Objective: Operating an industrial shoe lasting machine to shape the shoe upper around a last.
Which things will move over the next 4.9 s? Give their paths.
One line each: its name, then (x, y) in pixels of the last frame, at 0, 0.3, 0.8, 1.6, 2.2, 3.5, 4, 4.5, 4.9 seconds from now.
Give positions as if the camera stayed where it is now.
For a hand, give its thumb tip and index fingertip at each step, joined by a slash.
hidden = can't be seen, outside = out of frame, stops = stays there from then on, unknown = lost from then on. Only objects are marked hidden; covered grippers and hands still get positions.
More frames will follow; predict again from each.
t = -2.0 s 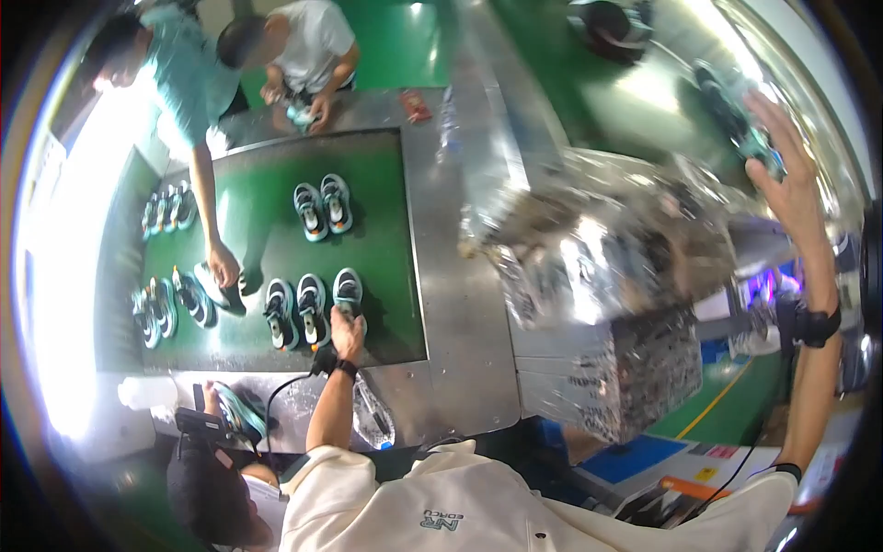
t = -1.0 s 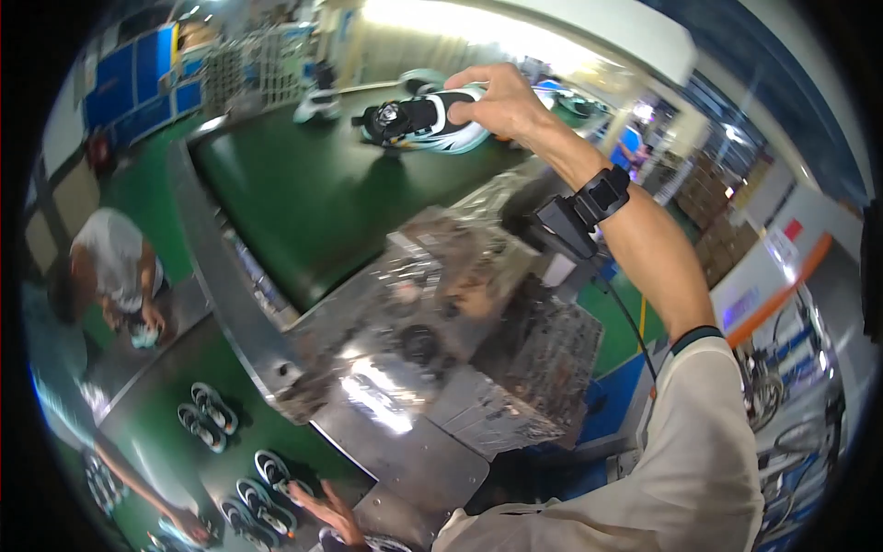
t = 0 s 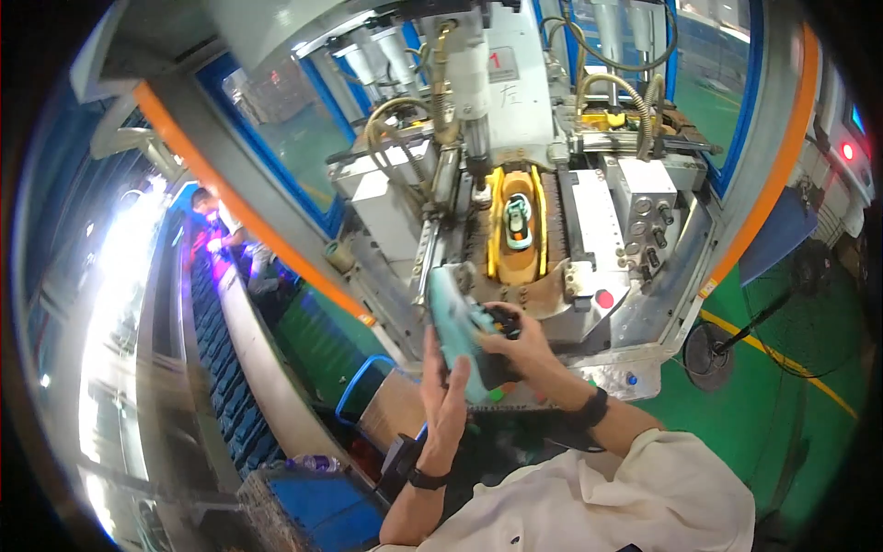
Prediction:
black and turquoise sneaker: (466, 331) (610, 266) (632, 217) (499, 217) (510, 228) hidden hidden hidden hidden
black and turquoise sneaker: (517, 221) (517, 221) (520, 228) (374, 433) (416, 545) outside outside stops
black and turquoise sneaker: hidden hidden hidden hidden hidden (146, 513) (153, 538) (245, 481) (527, 302)
left hand: (458, 359)/(432, 331) (507, 244)/(487, 243) (521, 231)/(523, 232) (384, 464)/(385, 460) (433, 545)/(434, 540) outside outside (277, 487)/(280, 461) (472, 319)/(466, 301)
right hand: (482, 344)/(485, 308) (620, 277)/(630, 255) (637, 216)/(651, 203) (497, 249)/(492, 232) (476, 369)/(470, 365) (131, 490)/(134, 480) (156, 534)/(128, 515) (247, 461)/(231, 404) (537, 326)/(551, 299)

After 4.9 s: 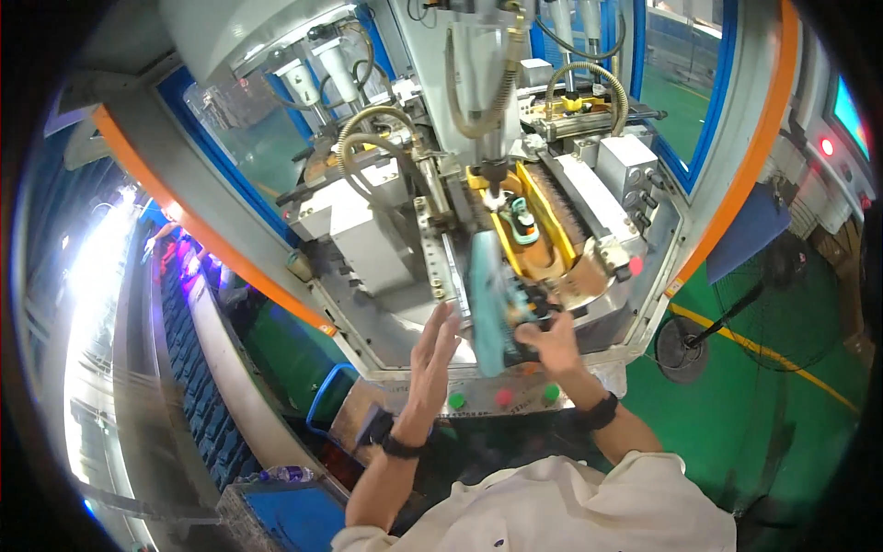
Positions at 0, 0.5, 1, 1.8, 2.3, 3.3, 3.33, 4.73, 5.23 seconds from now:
black and turquoise sneaker: (502, 304) (660, 268) (508, 213) (480, 208) (480, 208) (480, 208) (480, 208) hidden hidden
black and turquoise sneaker: (520, 221) (491, 210) (434, 283) (369, 400) (369, 426) (381, 549) outside outside hidden
left hand: (444, 325)/(437, 305) (507, 227)/(480, 222) (429, 333)/(434, 325) (358, 448)/(364, 441) (366, 463)/(368, 456) outside/(403, 547) outside outside outside
right hand: (514, 328)/(526, 298) (667, 286)/(688, 268) (504, 202)/(516, 195) (451, 392)/(446, 380) (457, 209)/(466, 184) (457, 112)/(447, 102) (436, 118)/(427, 108) unknown

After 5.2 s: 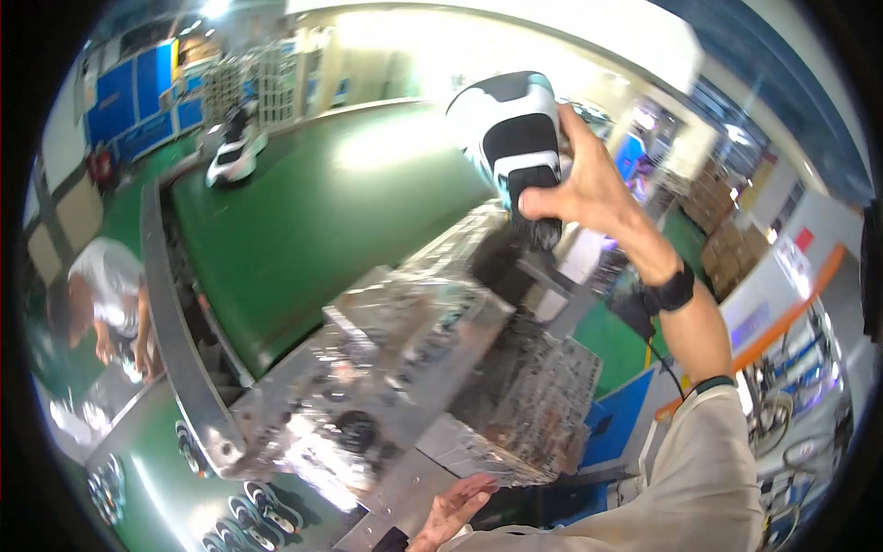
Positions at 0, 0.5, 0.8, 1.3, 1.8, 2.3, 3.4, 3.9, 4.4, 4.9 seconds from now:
black and turquoise sneaker: (513, 145) (736, 439) (745, 496) outside (746, 535) (728, 507) (740, 508) (740, 508) hidden hidden
black and turquoise sneaker: hidden (724, 508) (724, 508) (722, 510) (712, 516) (691, 464) (658, 488) (627, 509) (442, 526) (258, 436)
left hand: (487, 496)/(485, 470) (653, 445)/(665, 439) (703, 502)/(702, 487) (717, 512)/(713, 495) (711, 516)/(707, 516) (683, 471)/(676, 461) (651, 493)/(648, 487) (619, 520)/(617, 511) (449, 535)/(439, 531) (260, 450)/(253, 444)
right hand: (532, 199)/(542, 117) (731, 432)/(711, 412) (709, 511)/(717, 498) outside (736, 545)/outside (716, 506)/(725, 509) unknown

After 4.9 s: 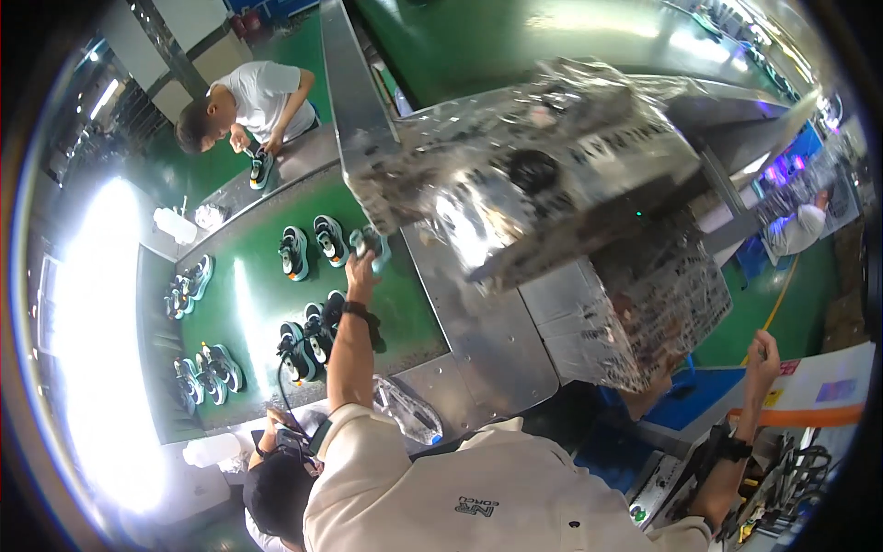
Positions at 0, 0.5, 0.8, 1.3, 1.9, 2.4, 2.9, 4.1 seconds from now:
black and turquoise sneaker: outside outside outside outside outside outside (675, 32) (680, 276)
right hand: (753, 342)/(757, 330) (722, 268)/(719, 272) (711, 263)/(705, 272) (705, 258)/(695, 265) (709, 274)/(705, 272) (712, 280)/(709, 279) (715, 271)/(714, 266) (688, 295)/(697, 253)

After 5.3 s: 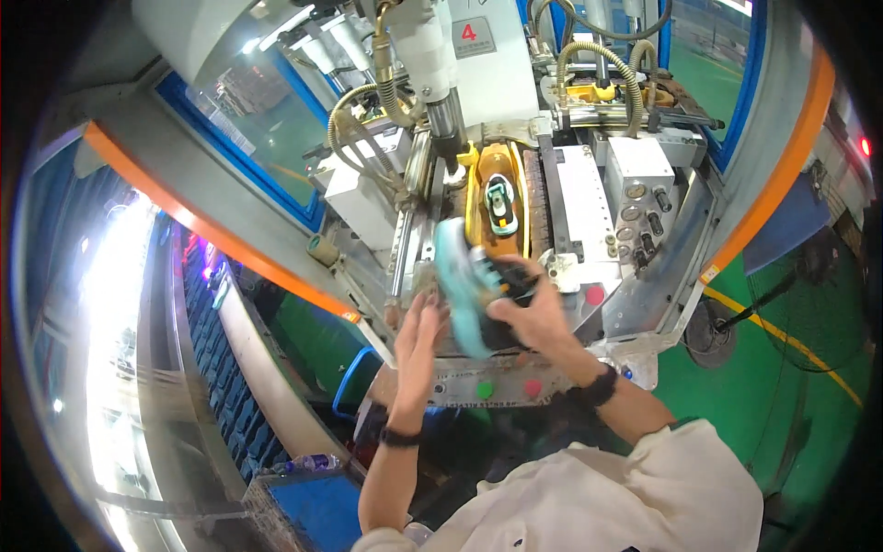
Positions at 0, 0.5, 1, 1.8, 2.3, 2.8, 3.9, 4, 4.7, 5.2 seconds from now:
black and turquoise sneaker: (480, 287) (644, 252) (513, 199) (489, 206) (489, 206) hidden hidden hidden hidden hidden
black and turquoise sneaker: (501, 206) (492, 189) (429, 277) (401, 459) outside outside outside outside outside hidden
black and turquoise sneaker: hidden hidden hidden hidden hidden hidden outside outside outside (270, 544)
left hand: (425, 311)/(424, 295) (513, 208)/(481, 199) (446, 330)/(442, 311) (446, 473)/(439, 466) outside outside unknown
right hand: (488, 312)/(499, 263) (652, 271)/(672, 242) (509, 186)/(529, 177) (459, 377)/(454, 374) (471, 362)/(464, 360) (325, 412)/(318, 404) (262, 491)/(254, 486) (259, 492)/(251, 487) (258, 497)/(252, 489) (281, 542)/(258, 529)

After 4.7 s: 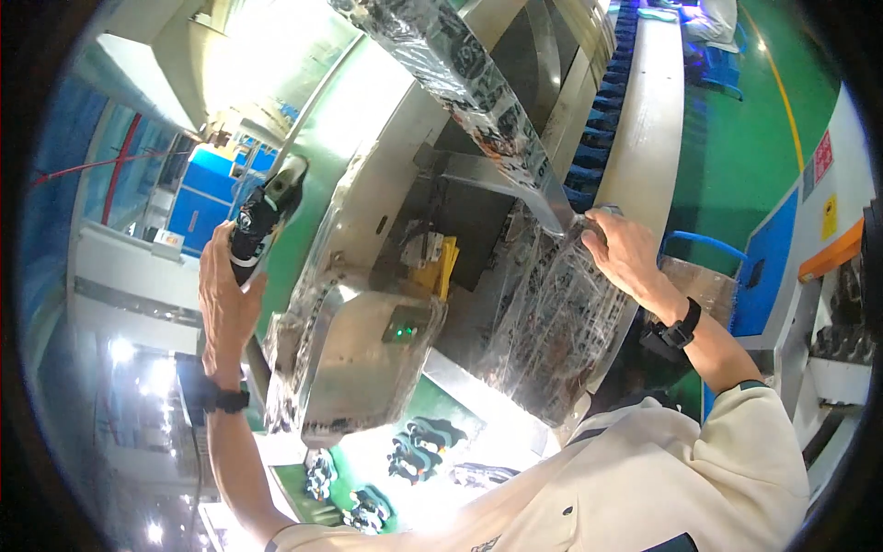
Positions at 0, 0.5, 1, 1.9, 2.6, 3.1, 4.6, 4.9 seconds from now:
black and turquoise sneaker: (265, 221) (560, 340) (536, 344) (608, 365) hidden hidden hidden hidden
left hand: (256, 277)/(227, 226) (521, 379)/(505, 322) (548, 357)/(512, 314) (525, 335)/(509, 300) unknown
right hand: (589, 235)/(592, 216) (586, 366)/(572, 298) (555, 354)/(538, 311) (609, 375)/(642, 332) unknown

